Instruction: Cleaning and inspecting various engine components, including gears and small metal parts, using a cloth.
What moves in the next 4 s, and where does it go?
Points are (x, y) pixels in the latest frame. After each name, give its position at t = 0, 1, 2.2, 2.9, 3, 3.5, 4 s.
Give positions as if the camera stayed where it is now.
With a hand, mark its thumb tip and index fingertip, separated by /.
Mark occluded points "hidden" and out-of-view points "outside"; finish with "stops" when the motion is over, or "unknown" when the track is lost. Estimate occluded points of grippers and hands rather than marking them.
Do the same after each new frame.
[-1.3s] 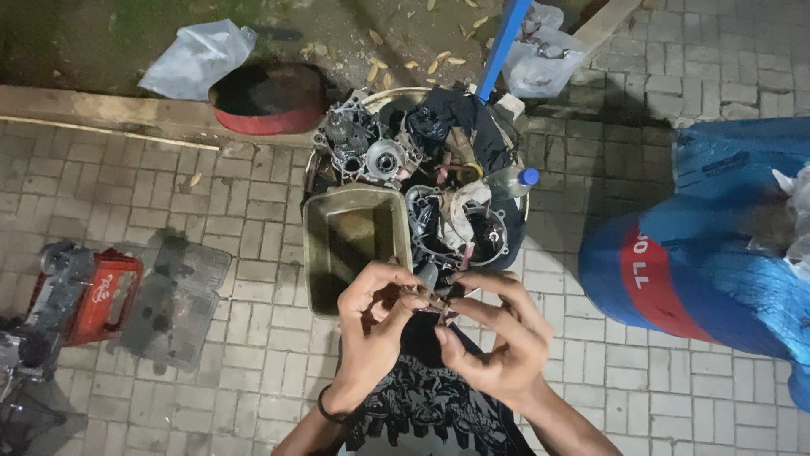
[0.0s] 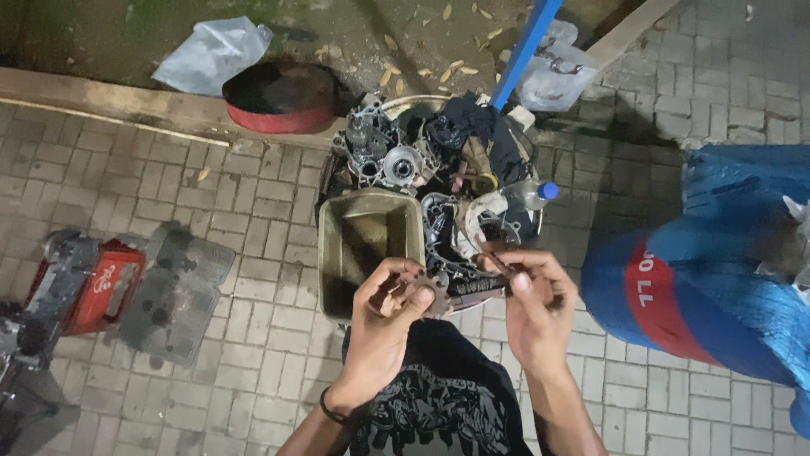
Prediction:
small metal engine part: (427, 291) (432, 298) (434, 308) (428, 301) (429, 299) (418, 291) (409, 284)
thin pinkish stick tool: (501, 266) (463, 302) (487, 297) (485, 318) (482, 286) (461, 294) (443, 294)
left hand: (428, 293)/(424, 274) (441, 298)/(434, 286) (453, 316)/(444, 304) (446, 301)/(437, 292) (447, 306)/(437, 297) (435, 295)/(426, 288) (426, 291)/(416, 281)
right hand: (513, 277)/(505, 258) (474, 315)/(464, 304) (501, 324)/(494, 297) (484, 349)/(478, 340) (484, 310)/(477, 309) (457, 311)/(457, 307) (445, 303)/(442, 301)

